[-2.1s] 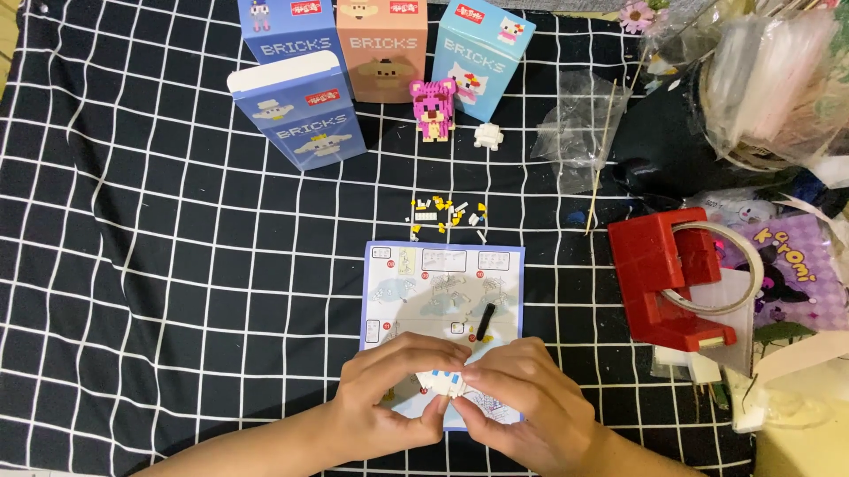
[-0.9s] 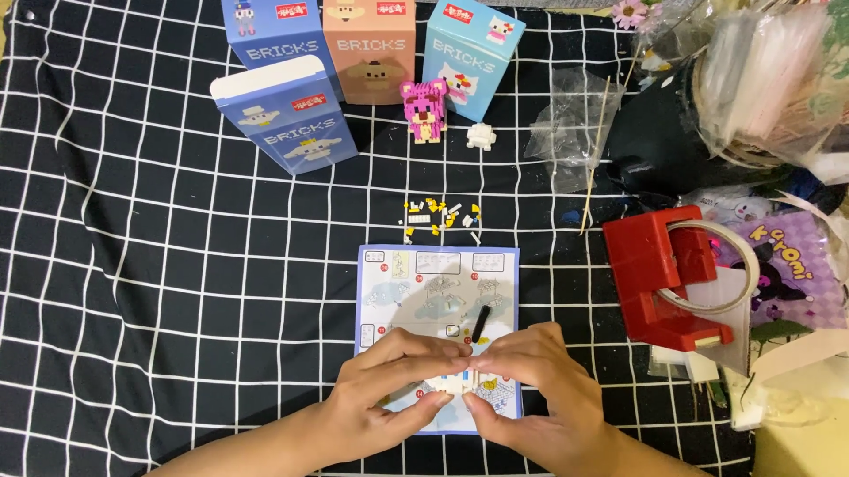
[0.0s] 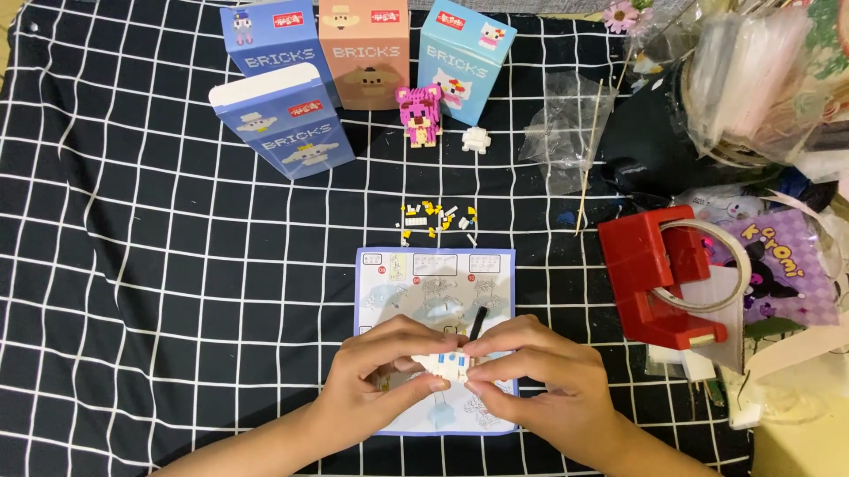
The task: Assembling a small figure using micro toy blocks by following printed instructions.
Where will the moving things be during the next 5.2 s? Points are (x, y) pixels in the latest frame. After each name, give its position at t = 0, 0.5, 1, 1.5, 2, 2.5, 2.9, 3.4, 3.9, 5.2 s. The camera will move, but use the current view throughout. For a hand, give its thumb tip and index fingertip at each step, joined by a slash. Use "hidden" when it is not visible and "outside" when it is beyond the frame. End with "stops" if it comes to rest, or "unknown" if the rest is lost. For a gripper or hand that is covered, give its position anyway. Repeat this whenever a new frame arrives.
left hand: (448, 383)/(454, 346) (453, 391)/(454, 355) (453, 395)/(449, 363) (454, 411)/(424, 376) (443, 386)/(439, 377) (447, 392)/(438, 360) (445, 384)/(436, 356) (444, 377)/(434, 354) (448, 386)/(438, 359) (450, 384)/(442, 362)
right hand: (468, 386)/(473, 376) (460, 382)/(468, 360) (463, 380)/(470, 358) (455, 376)/(468, 369) (455, 374)/(462, 372) (455, 371)/(465, 369) (449, 377)/(465, 360) (459, 371)/(462, 362) (468, 376)/(461, 362) (461, 374)/(461, 362)

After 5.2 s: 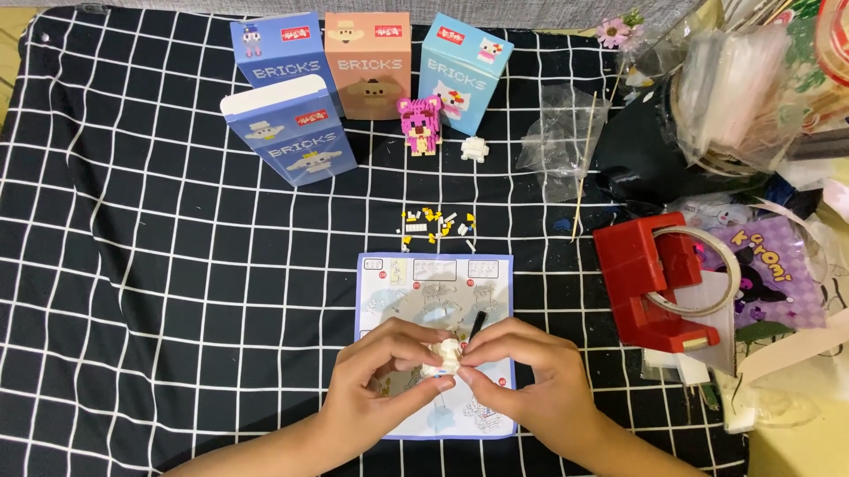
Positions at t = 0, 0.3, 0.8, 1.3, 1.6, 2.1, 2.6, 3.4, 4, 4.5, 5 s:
white micro-block figure with blue eyes: (444, 359) (444, 358) (439, 351) (435, 337) (432, 337) (444, 361) (455, 375) (455, 370) (463, 429) (466, 468) (478, 435)
left hand: (449, 386)/(442, 363) (452, 386)/(441, 354) (446, 379)/(439, 354) (445, 360)/(441, 326) (446, 359)/(432, 325) (454, 391)/(447, 345) (445, 398)/(454, 360) (446, 395)/(453, 360) (440, 444)/(451, 426) (445, 476)/(453, 466) (469, 454)/(480, 406)
right hand: (460, 376)/(460, 364) (460, 372)/(465, 366) (459, 357)/(458, 360) (459, 348)/(451, 346) (457, 355)/(452, 332) (451, 377)/(451, 352) (456, 389)/(460, 363) (459, 381)/(456, 361) (485, 433)/(462, 405) (490, 463)/(467, 444) (482, 443)/(484, 425)

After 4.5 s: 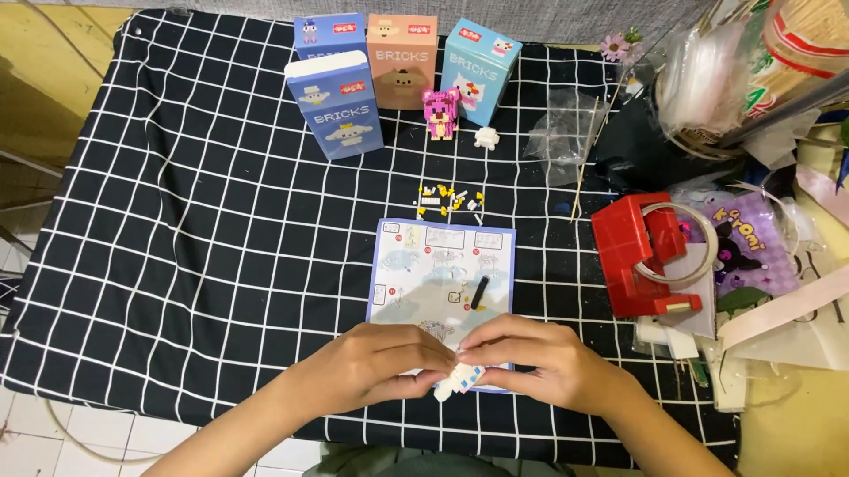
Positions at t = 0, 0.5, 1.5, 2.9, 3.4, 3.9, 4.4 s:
white micro-block figure with blue eyes: (460, 379) (474, 356) (461, 346) (459, 351) (461, 353) (457, 341) (460, 334)
left hand: (442, 383)/(449, 370) (464, 366)/(477, 331) (455, 350)/(463, 299) (464, 376)/(468, 335) (464, 377)/(470, 336) (458, 366)/(462, 337) (463, 360)/(453, 294)
right hand: (483, 382)/(463, 359) (477, 370)/(479, 345) (482, 364)/(475, 354) (479, 374)/(467, 352) (478, 377)/(470, 355) (480, 368)/(478, 350) (475, 348)/(477, 327)

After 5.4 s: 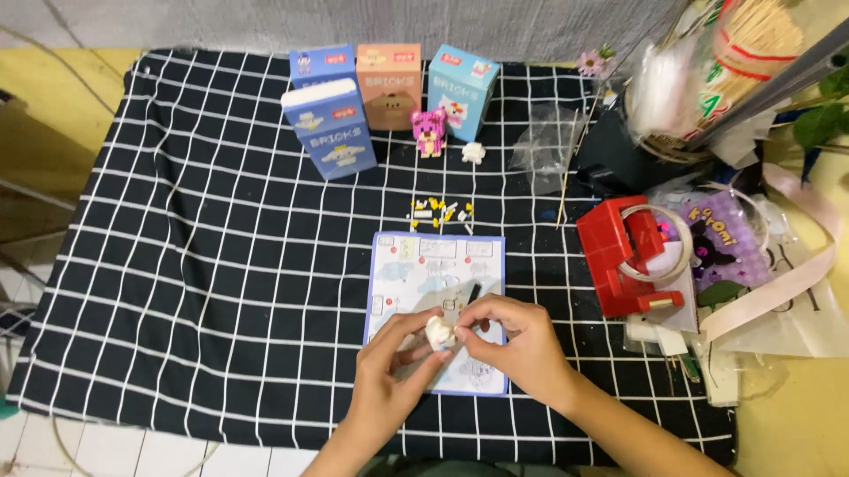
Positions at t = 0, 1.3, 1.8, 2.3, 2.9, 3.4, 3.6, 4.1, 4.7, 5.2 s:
white micro-block figure with blue eyes: (440, 334) (434, 339) (437, 340) (440, 339) (445, 349) (443, 351) (442, 345) (432, 327) (484, 299) (467, 299)
left hand: (449, 358)/(441, 313) (445, 358)/(436, 326) (448, 359)/(440, 327) (451, 360)/(442, 327) (455, 366)/(452, 335) (452, 369)/(448, 335) (453, 364)/(446, 331) (441, 342)/(431, 316) (470, 314)/(470, 300) (455, 315)/(457, 293)
right hand: (457, 335)/(454, 328) (447, 348)/(452, 343) (452, 354)/(452, 339) (458, 354)/(456, 344) (462, 361)/(460, 353) (459, 362)/(459, 354) (458, 357)/(460, 351) (464, 350)/(458, 310) (485, 317)/(480, 291) (471, 315)/(464, 296)

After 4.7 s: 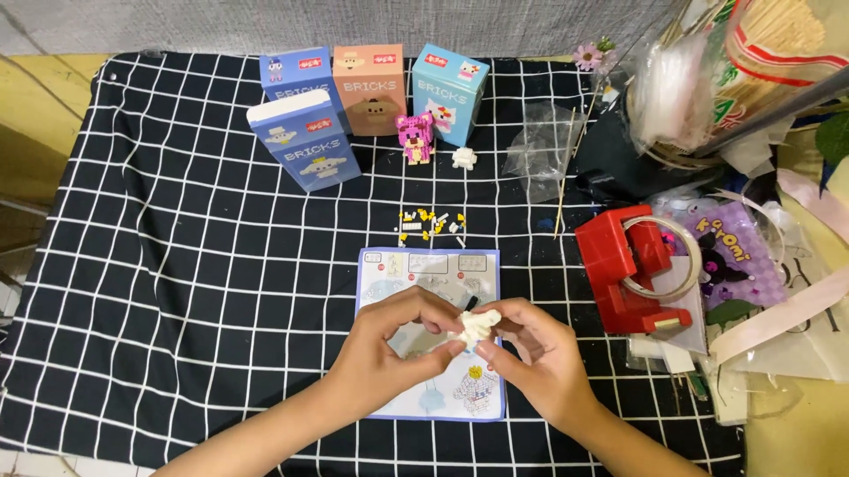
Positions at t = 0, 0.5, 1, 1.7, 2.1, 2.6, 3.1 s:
white micro-block figure with blue eyes: (478, 329) (459, 325) (454, 331) (456, 339) (457, 340) (456, 342) (461, 352)
left hand: (462, 348)/(461, 334) (447, 343)/(449, 320) (442, 350)/(445, 323) (453, 356)/(452, 324) (451, 359)/(457, 326) (447, 358)/(456, 327) (453, 366)/(460, 340)
right hand: (479, 347)/(474, 317) (464, 343)/(456, 321) (457, 351)/(449, 325) (475, 363)/(478, 328) (478, 365)/(477, 335) (482, 359)/(475, 336) (473, 374)/(478, 343)

